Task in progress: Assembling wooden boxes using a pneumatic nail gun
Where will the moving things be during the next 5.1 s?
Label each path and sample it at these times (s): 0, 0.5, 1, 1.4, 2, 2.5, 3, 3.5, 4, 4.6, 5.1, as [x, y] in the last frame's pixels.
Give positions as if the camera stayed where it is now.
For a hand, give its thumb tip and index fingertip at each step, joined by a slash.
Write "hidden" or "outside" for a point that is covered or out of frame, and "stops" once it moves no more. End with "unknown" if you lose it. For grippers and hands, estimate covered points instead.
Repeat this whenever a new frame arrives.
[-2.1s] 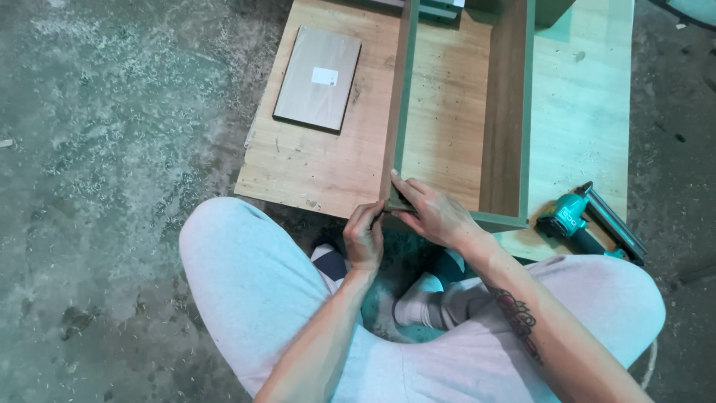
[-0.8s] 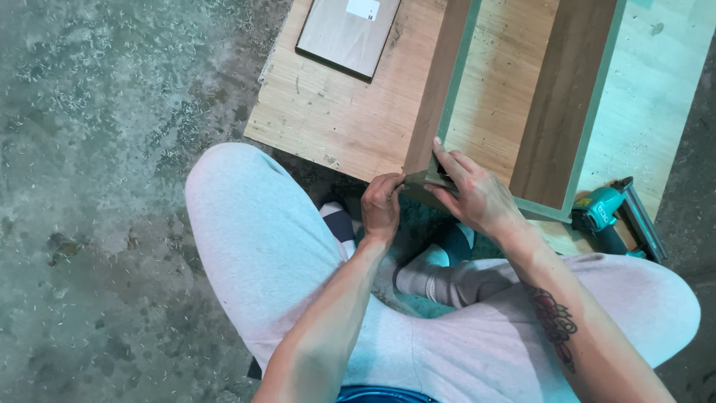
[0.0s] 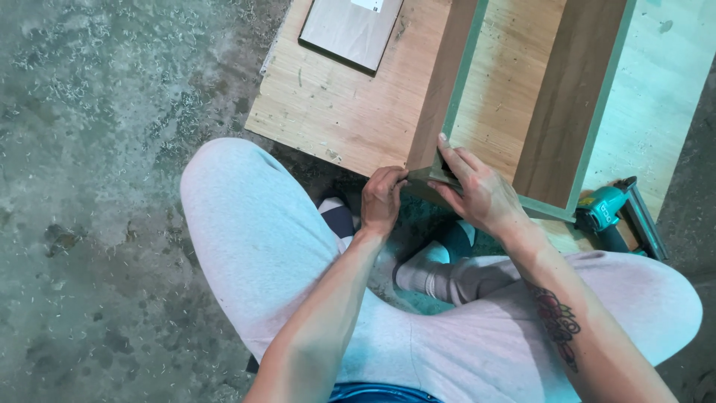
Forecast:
left hand: [408, 179]/[409, 172] [406, 185]/[407, 172] [405, 181]/[408, 172] [407, 190]/[409, 169] [417, 191]/[412, 168] [416, 185]/[417, 164] [424, 187]/[413, 160] [412, 184]/[412, 157] stops
right hand: [436, 188]/[438, 139] [436, 187]/[434, 138] [436, 188]/[437, 139] [436, 188]/[438, 139] [438, 189]/[439, 140] [436, 188]/[436, 139] [482, 98]/[458, 126] [443, 125]/[430, 145] [441, 122]/[447, 143] [434, 189]/[429, 144] [433, 188]/[427, 147]

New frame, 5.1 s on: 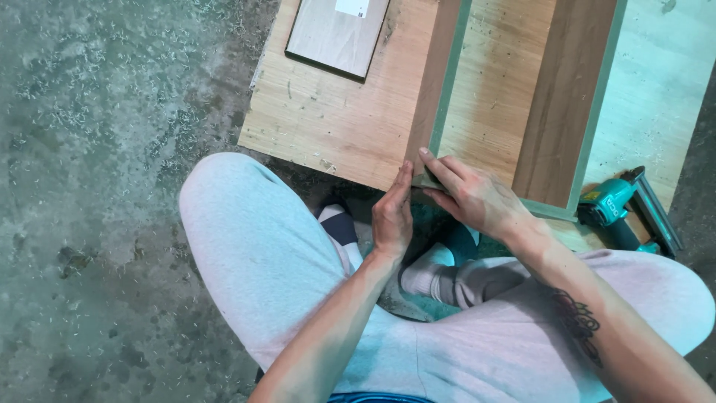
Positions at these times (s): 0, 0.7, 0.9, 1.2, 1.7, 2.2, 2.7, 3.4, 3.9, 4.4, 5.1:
long wooden side panel: [443, 73] [442, 73] [441, 75] [442, 73] [449, 68] [452, 66] [457, 61] [481, 61] [481, 58] [502, 62] [500, 65]
left hand: [409, 189]/[412, 163] [400, 192]/[404, 172] [400, 191]/[404, 174] [403, 189]/[405, 174] [416, 182]/[419, 168] [420, 182]/[421, 168] [435, 156]/[429, 101] [420, 174]/[429, 135] [426, 164]/[423, 141] [419, 168]/[449, 144] [426, 168]/[446, 181]
right hand: [432, 194]/[423, 153] [430, 192]/[422, 152] [430, 192]/[422, 153] [430, 194]/[422, 154] [432, 190]/[423, 153] [434, 192]/[423, 154] [431, 192]/[423, 158] [426, 191]/[424, 160] [426, 192]/[427, 159] [642, 221]/[656, 206] [609, 233]/[628, 212]

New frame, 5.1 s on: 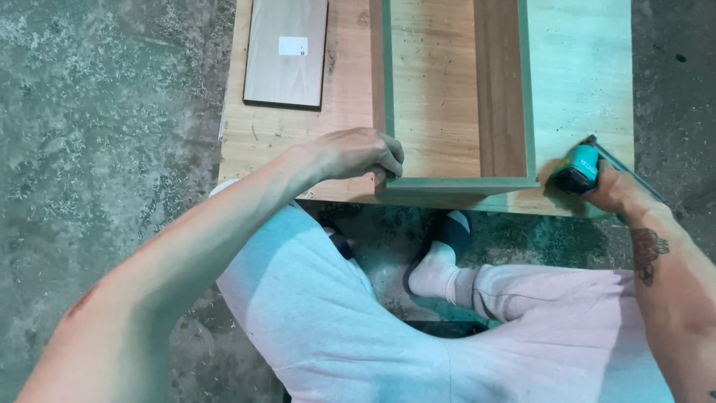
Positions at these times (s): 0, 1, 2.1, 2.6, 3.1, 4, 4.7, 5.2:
teal pneumatic nail gun: [593, 170] [593, 217] [552, 206] [570, 180] stops
long wooden side panel: [383, 62] [387, 48] [418, 124] [418, 124] [418, 124] [386, 71] [374, 76] [370, 77]
right hand: [580, 193]/[589, 170] [589, 245]/[583, 198] [599, 218]/[629, 192] unknown

